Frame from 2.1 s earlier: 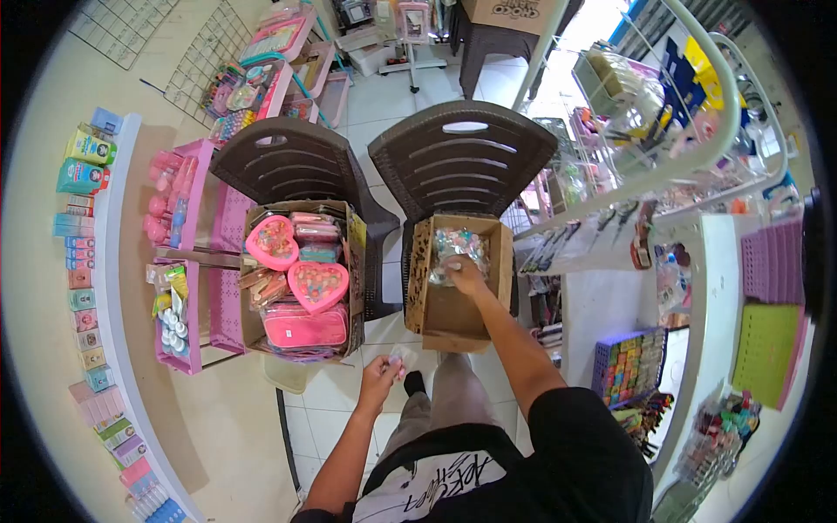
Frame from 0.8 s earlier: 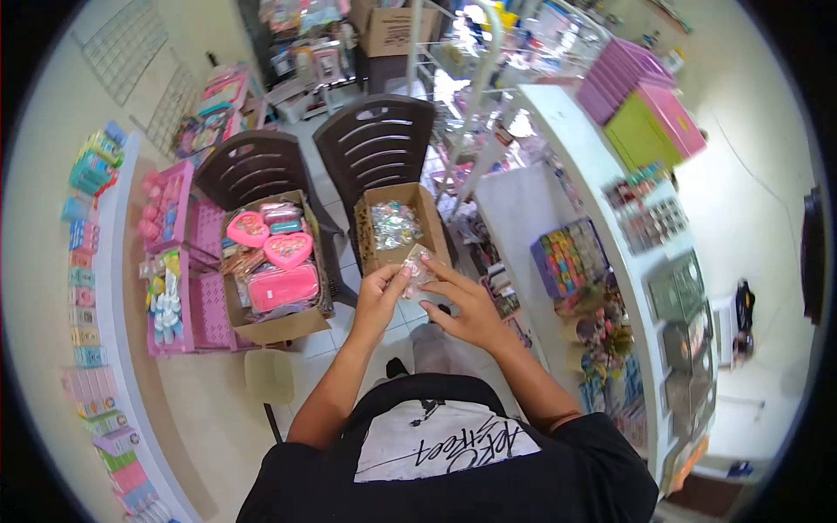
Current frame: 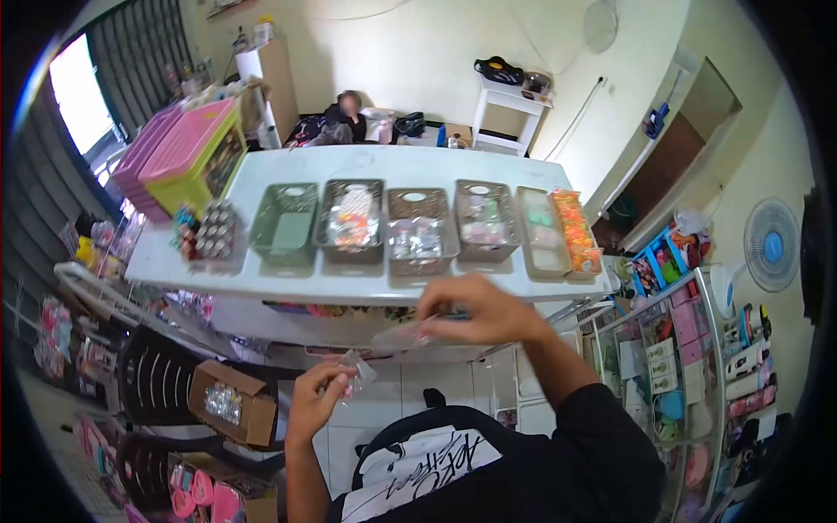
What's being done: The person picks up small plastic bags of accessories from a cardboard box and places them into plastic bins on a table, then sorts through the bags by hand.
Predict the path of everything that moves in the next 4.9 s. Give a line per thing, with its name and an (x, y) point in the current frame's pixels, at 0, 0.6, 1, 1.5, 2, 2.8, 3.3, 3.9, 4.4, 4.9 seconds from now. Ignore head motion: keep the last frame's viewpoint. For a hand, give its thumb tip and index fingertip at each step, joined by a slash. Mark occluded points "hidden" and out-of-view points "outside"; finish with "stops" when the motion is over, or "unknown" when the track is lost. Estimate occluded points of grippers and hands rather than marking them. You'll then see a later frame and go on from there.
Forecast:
clear bag with pink charms: (399, 337) (510, 148) (482, 316) (455, 317) (431, 311) (435, 315) (321, 316) (264, 290) (246, 280) (341, 235)
clear bag with pink charms: (356, 373) (409, 340) (466, 322) (442, 306) (416, 298) (419, 302) (300, 300) (243, 288) (221, 272) (310, 239)
clear bag with green charms and lilac label: hidden (492, 199) (492, 199) (491, 200) (491, 200) (536, 183) (443, 136) (264, 210) (269, 211) (293, 219)
left hand: (344, 378)/(349, 373) (405, 352)/(408, 331) (480, 321)/(474, 297) (460, 306)/(462, 302) (434, 302)/(438, 297) (435, 306)/(438, 300) (300, 304)/(305, 287) (248, 288)/(246, 282) (231, 270)/(229, 268) (322, 231)/(329, 236)
right hand: (430, 328)/(428, 320) (531, 143)/(526, 138) (526, 295)/(519, 286) (482, 210)/(482, 200) (510, 225)/(493, 218) (553, 186)/(552, 171) (463, 142)/(453, 119) (282, 183)/(270, 171) (259, 201)/(264, 196) (357, 200)/(351, 190)

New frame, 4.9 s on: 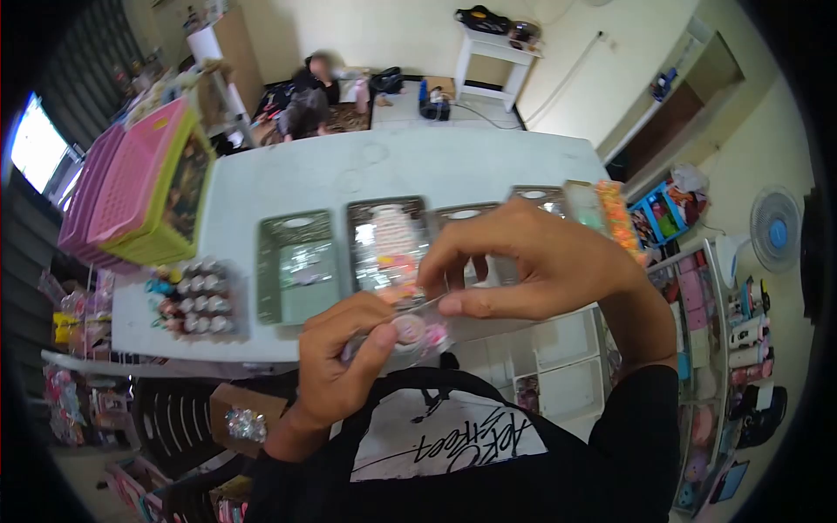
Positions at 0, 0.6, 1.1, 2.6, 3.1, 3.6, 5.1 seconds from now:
clear bag with pink charms: (416, 328) (547, 234) (551, 199) (594, 166) (553, 239) (543, 258) (543, 258)
clear bag with pink charms: (373, 343) (561, 316) stops
left hand: (390, 331)/(398, 332) (552, 326)/(549, 319) (552, 328)/(549, 320) (553, 329)/(547, 327) stops
right hand: (459, 306)/(438, 279) (574, 211)/(567, 206) (589, 191)/(580, 180) (620, 174)/(599, 157) (583, 224)/(568, 207) (562, 235)/(560, 227) (564, 256)/(553, 244)

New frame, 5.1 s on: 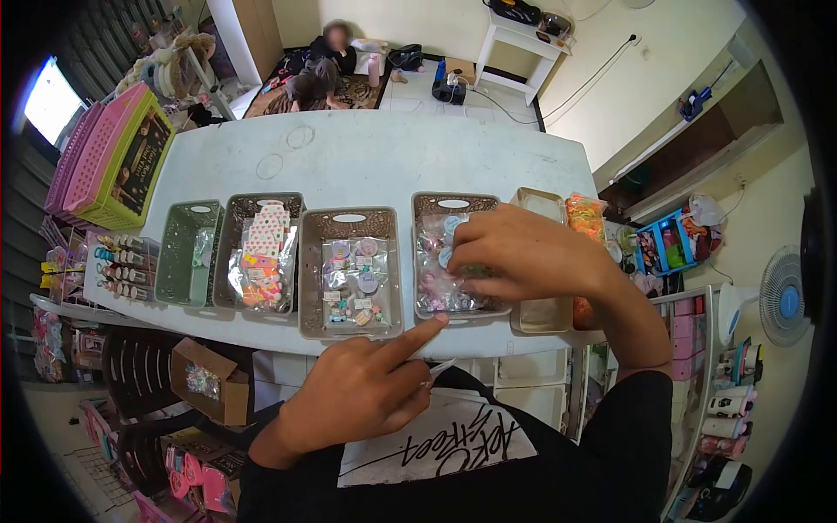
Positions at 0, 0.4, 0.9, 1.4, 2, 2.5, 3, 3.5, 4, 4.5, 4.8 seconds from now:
clear bag with pink charms: (435, 371) (434, 371) (433, 371) (434, 372) (434, 372) (435, 373) (435, 374) (429, 378) (416, 389) (426, 385) (433, 385)
clear bag with green charms and blue label: hidden hidden (466, 271) (465, 287) (458, 290) (465, 287) stops
right hand: (470, 290)/(461, 271) (451, 299)/(452, 268) (491, 284)/(480, 267) (466, 259)/(472, 245) (471, 306)/(461, 283) (477, 304)/(450, 283) (468, 244)/(463, 218) (480, 256)/(472, 235) (463, 241)/(454, 212) (462, 255)/(452, 232) (453, 267)/(440, 245)

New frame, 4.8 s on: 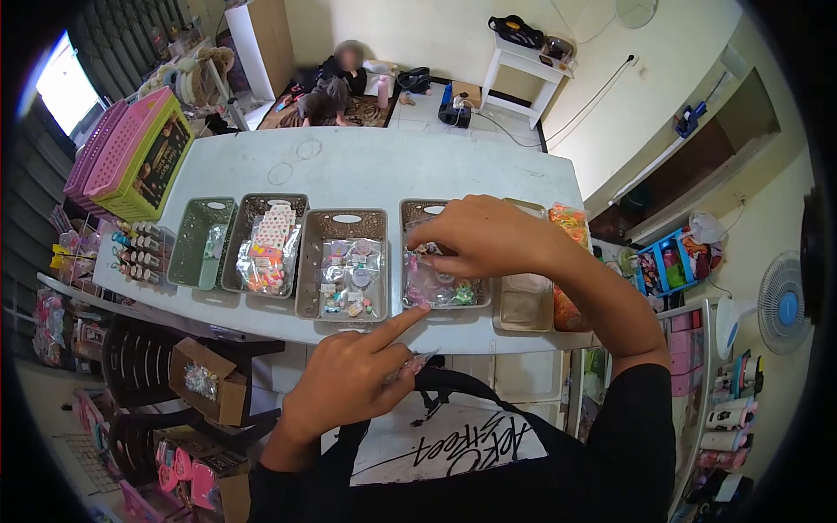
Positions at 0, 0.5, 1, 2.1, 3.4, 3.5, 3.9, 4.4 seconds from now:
right hand: (435, 261)/(424, 243) (441, 262)/(431, 250) (434, 262)/(426, 250) (477, 257)/(462, 247) (451, 230)/(455, 225) (447, 226)/(451, 222) (445, 226)/(444, 223) (448, 239)/(441, 236)

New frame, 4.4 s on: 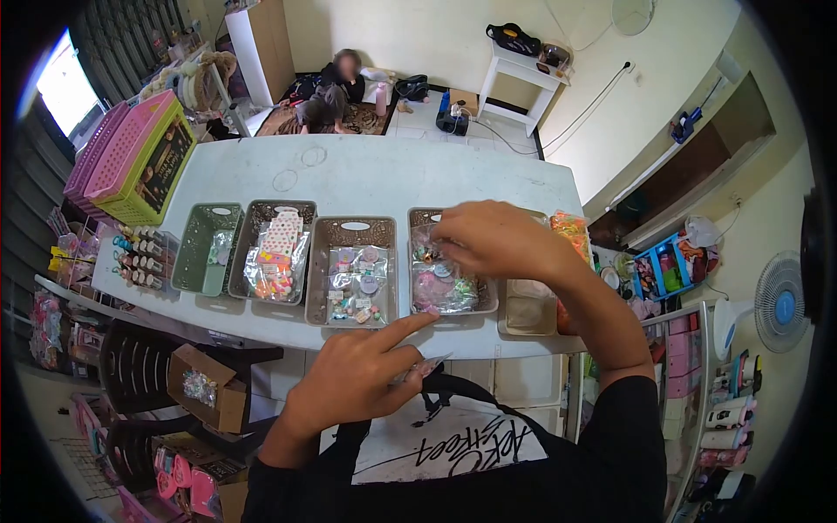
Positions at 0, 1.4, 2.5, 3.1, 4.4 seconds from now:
clear bag with pink charms: (424, 367) (429, 330) (445, 265) (434, 281) hidden
left hand: (419, 371)/(402, 368) (431, 333)/(430, 321) (424, 282)/(408, 237) (431, 317)/(420, 308) (330, 448)/(319, 440)
right hand: (455, 247)/(448, 243) (453, 261)/(442, 248) (457, 252)/(450, 234) (454, 293)/(450, 282) (444, 330)/(416, 310)

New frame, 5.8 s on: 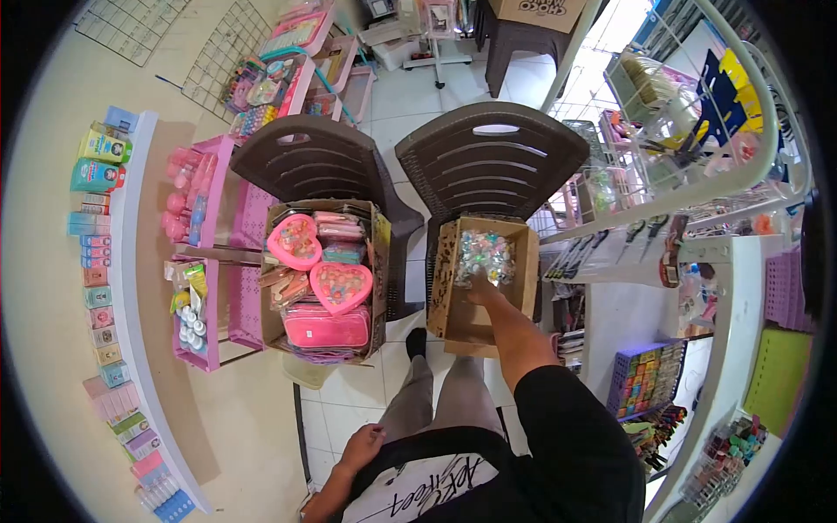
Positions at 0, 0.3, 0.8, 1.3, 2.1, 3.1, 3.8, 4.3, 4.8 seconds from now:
clear bag with blue charms: hidden (485, 283) (460, 354) (513, 411) outside hidden hidden hidden hidden
clear bag with green charms and purple label: hidden hidden (449, 352) (477, 396) outside outside hidden outside outside
left hand: (384, 434)/(381, 428) (386, 418)/(385, 410) (443, 344)/(454, 330) (464, 386)/(469, 384) outside outside unknown
right hand: (469, 296)/(471, 277) (478, 293)/(486, 279) (475, 373)/(470, 352) (512, 412)/(533, 393) outside unknown

